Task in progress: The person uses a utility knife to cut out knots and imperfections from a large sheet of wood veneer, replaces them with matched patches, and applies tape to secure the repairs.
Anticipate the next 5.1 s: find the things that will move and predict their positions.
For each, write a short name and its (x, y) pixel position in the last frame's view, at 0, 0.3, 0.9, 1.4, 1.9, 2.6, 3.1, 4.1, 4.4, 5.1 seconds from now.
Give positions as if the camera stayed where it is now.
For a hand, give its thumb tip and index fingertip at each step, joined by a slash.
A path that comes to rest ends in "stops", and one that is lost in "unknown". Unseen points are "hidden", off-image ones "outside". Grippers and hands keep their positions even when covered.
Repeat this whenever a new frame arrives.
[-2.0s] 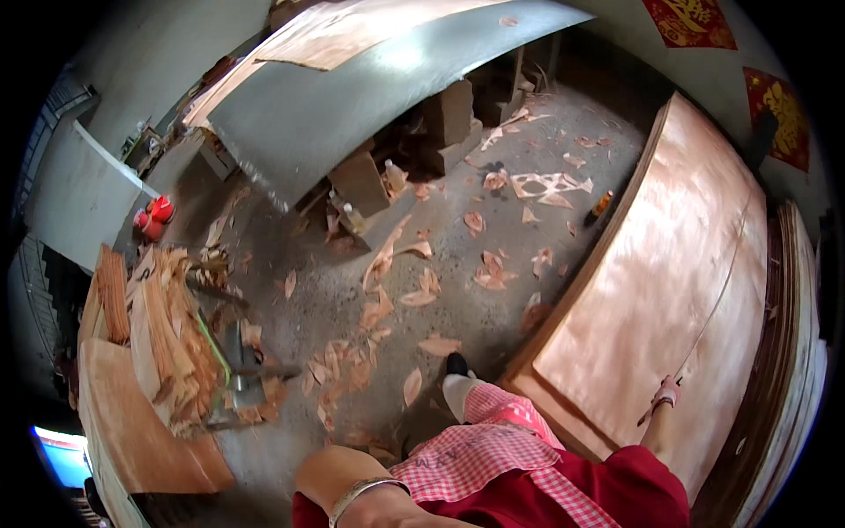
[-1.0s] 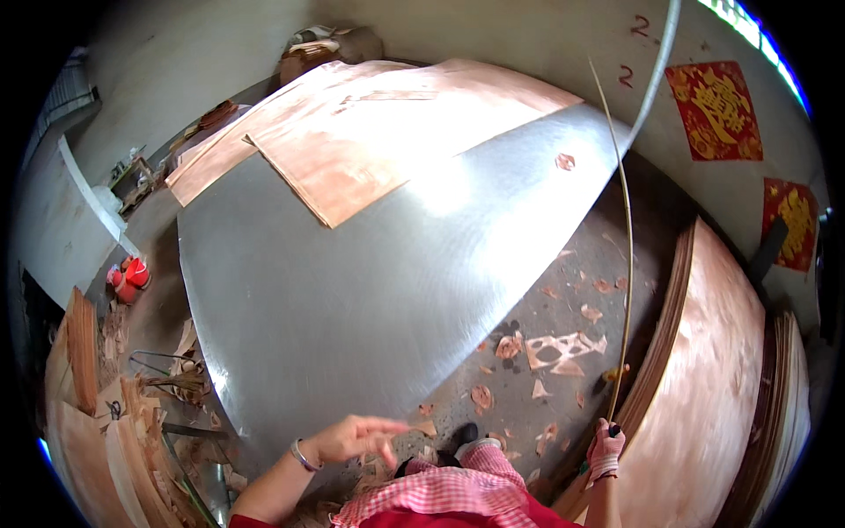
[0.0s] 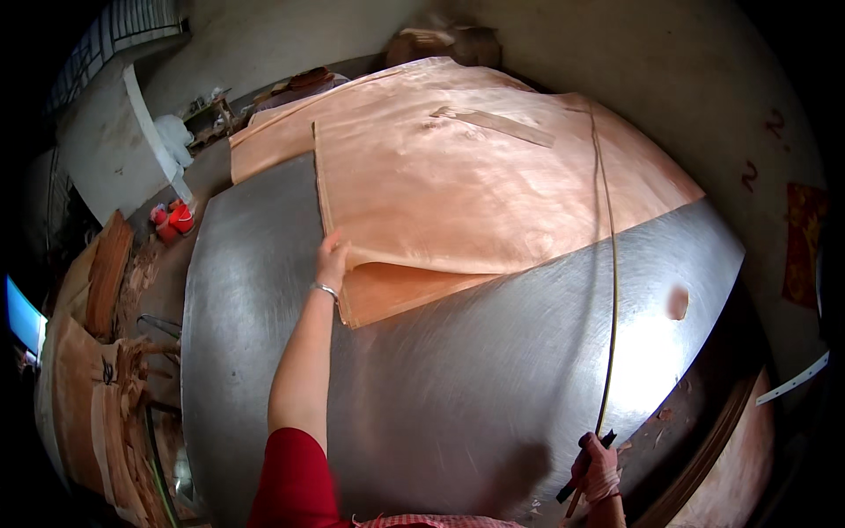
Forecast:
long bamboo stick: (614, 264) (583, 270) (634, 353) (626, 505) outside (434, 397) (360, 309) stops
green utility knife: (576, 480) (513, 470) outside outside outside outside outside (515, 499) (520, 497) (450, 496)
large veneer sheet: (475, 178) (470, 199) (494, 309) (497, 426) (439, 465) (438, 390) (453, 358) (423, 351) stops
veneer strip with cutouts: (499, 127) (499, 127) (499, 127) (499, 127) (499, 127) (499, 127) (499, 127) (493, 414) (485, 427) (461, 492)
left hand: (345, 242)/(335, 231) (370, 295)/(376, 287) (315, 357)/(328, 344) (243, 394)/(248, 376) (199, 399)/(201, 391) (209, 470)/(213, 465) (234, 491)/(237, 483) (420, 469)/(420, 455) (402, 485)/(400, 478) outside
right hand: (591, 432)/(586, 450) (535, 415)/(525, 426) outside outside outside (282, 527)/(288, 527) outside (499, 504)/(517, 476) (505, 509)/(515, 477) (450, 503)/(452, 493)

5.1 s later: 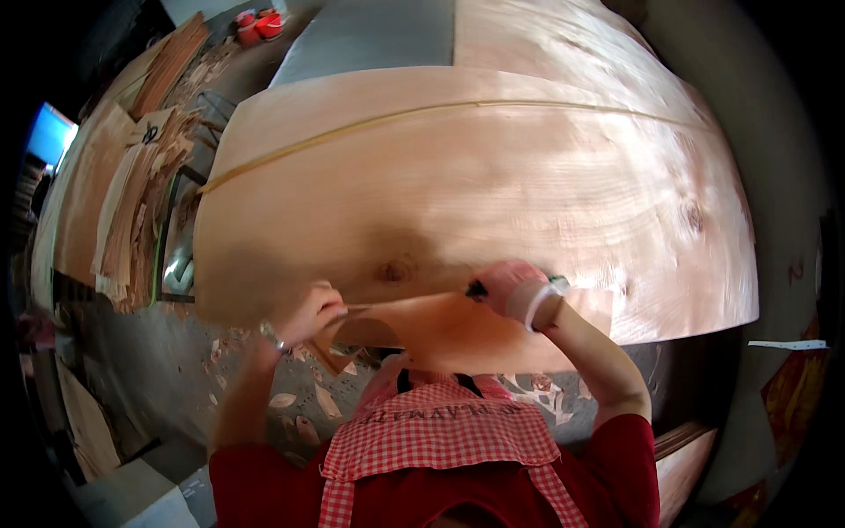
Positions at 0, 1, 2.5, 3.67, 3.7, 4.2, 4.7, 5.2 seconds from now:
green utility knife: (481, 289) (385, 277) (428, 241) (462, 263) (459, 256) (432, 294) (417, 318) (663, 212)
veneer strip with cutouts: (456, 330) (422, 286) (425, 298) (432, 293) (433, 292) (435, 303) (427, 330) (579, 215)
left hand: (341, 312)/(336, 310) (364, 287)/(360, 267) (403, 311)/(402, 286) (403, 308)/(402, 282) (403, 308)/(402, 282) (401, 296)/(399, 281) (376, 318)/(386, 299) (478, 349)/(503, 345)
right hand: (479, 295)/(482, 289) (386, 288)/(398, 286) (430, 244)/(447, 253) (455, 271)/(460, 256) (454, 265)/(457, 250) (449, 289)/(449, 288) (425, 326)/(430, 314) (655, 214)/(655, 209)

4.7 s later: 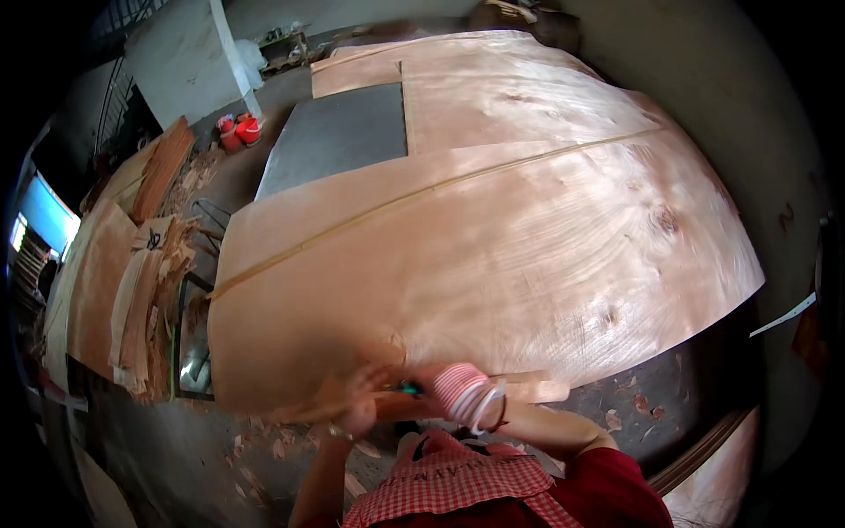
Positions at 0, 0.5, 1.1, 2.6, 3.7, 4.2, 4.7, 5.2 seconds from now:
green utility knife: (411, 388) (624, 233) (788, 279) (526, 415) (438, 369) (404, 350) (414, 362) (376, 380)
veneer strip with cutouts: (429, 400) (547, 265) stops
long white perforated tape: (786, 317) (786, 317) (820, 247) (793, 274) stops
longer white tape piece: hidden hidden hidden hidden (420, 367) (377, 351) (380, 360) (368, 356)
left hand: (377, 393)/(384, 377) (456, 402)/(476, 395) (751, 291)/(767, 231) (509, 418)/(514, 395) (399, 369)/(411, 354) (364, 384)/(372, 367) (360, 369)/(363, 358) (383, 394)/(385, 379)
right hand: (418, 394)/(422, 383) (616, 238)/(616, 234) (781, 260)/(776, 258) (514, 423)/(512, 400) (429, 373)/(439, 379) (396, 359)/(397, 365) (401, 372)/(423, 368) (386, 355)/(387, 376)

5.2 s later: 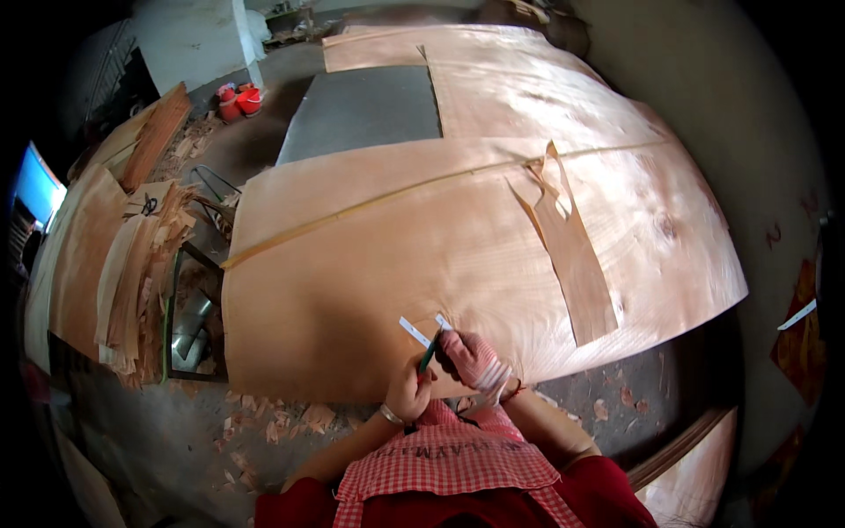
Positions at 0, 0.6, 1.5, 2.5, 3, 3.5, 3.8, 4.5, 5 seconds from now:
green utility knife: (428, 356) (378, 351) (386, 353) (417, 371) stops
small metal sharpening blade: hidden hidden (413, 355) (453, 325) (451, 328) stops
left hand: (429, 371)/(431, 356) (381, 373)/(393, 363) (408, 369)/(408, 376) (412, 386)/(417, 382) stops
right hand: (448, 330)/(443, 352) (395, 329)/(402, 323) (432, 339)/(430, 333) (455, 331)/(443, 336) (451, 335)/(439, 339) (459, 331)/(447, 341) (460, 333)/(448, 342) (453, 334)/(441, 343) (452, 336)/(441, 345)

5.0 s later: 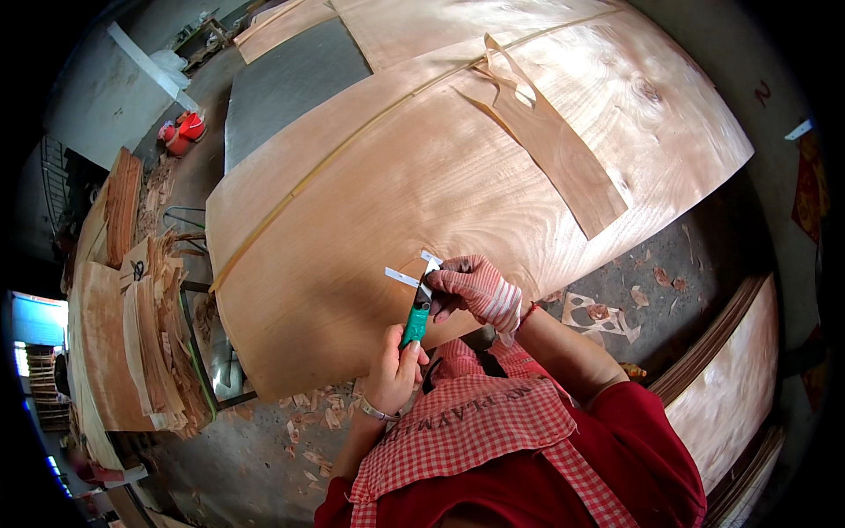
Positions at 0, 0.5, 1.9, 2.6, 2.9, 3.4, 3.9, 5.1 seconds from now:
green utility knife: (416, 322) (423, 327) (222, 362) (233, 360) (332, 349) (360, 339) (383, 345) (388, 342)
small metal sharpening blade: (430, 272) (428, 299) (381, 336) (371, 339) (374, 368) (374, 324) (379, 314) (378, 317)
left hand: (415, 342)/(417, 335) (419, 346)/(411, 338) (230, 369)/(227, 365) (258, 369)/(248, 358) (363, 365)/(346, 347) (370, 356)/(379, 343) (386, 362)/(391, 361) (392, 362)/(401, 359)
right hand: (433, 273)/(427, 287) (440, 280)/(429, 299) (388, 338)/(396, 349) (379, 349)/(377, 355) (385, 363)/(381, 359) (384, 321)/(376, 317) (388, 295)/(375, 302) (386, 308)/(378, 306)

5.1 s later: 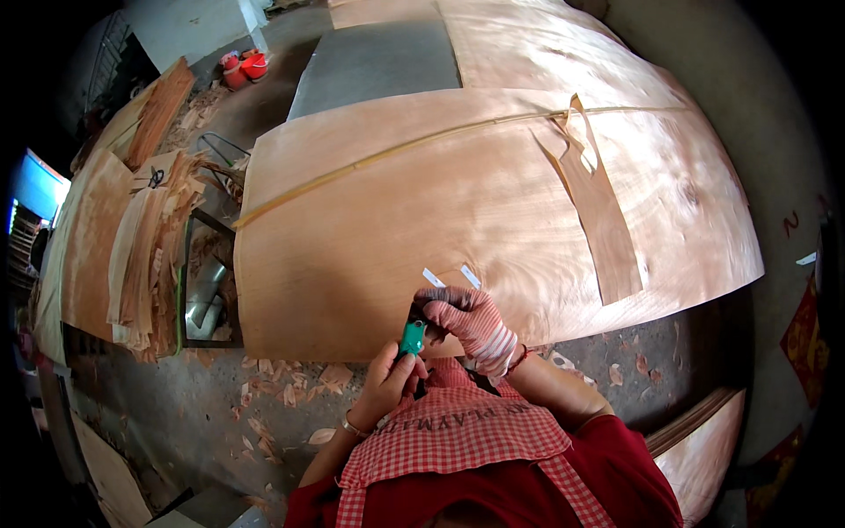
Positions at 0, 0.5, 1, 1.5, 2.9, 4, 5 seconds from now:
green utility knife: (413, 337) (425, 340) (443, 342) (570, 342) (722, 347) (733, 263) (714, 228)
veneer strip with cutouts: (597, 209) (597, 209) (597, 209) (597, 209) (597, 209) (639, 191) (707, 250)
left hand: (411, 356)/(419, 356) (424, 358)/(425, 366) (445, 358)/(448, 357) (557, 366)/(564, 341) (681, 257)/(680, 231) (647, 218)/(645, 214) (691, 239)/(690, 238)
right hand: (434, 303)/(422, 299) (445, 305)/(435, 307) (457, 322)/(456, 307) (589, 325)/(575, 333) (722, 337)/(716, 337) (729, 261)/(724, 263) (714, 229)/(712, 228)

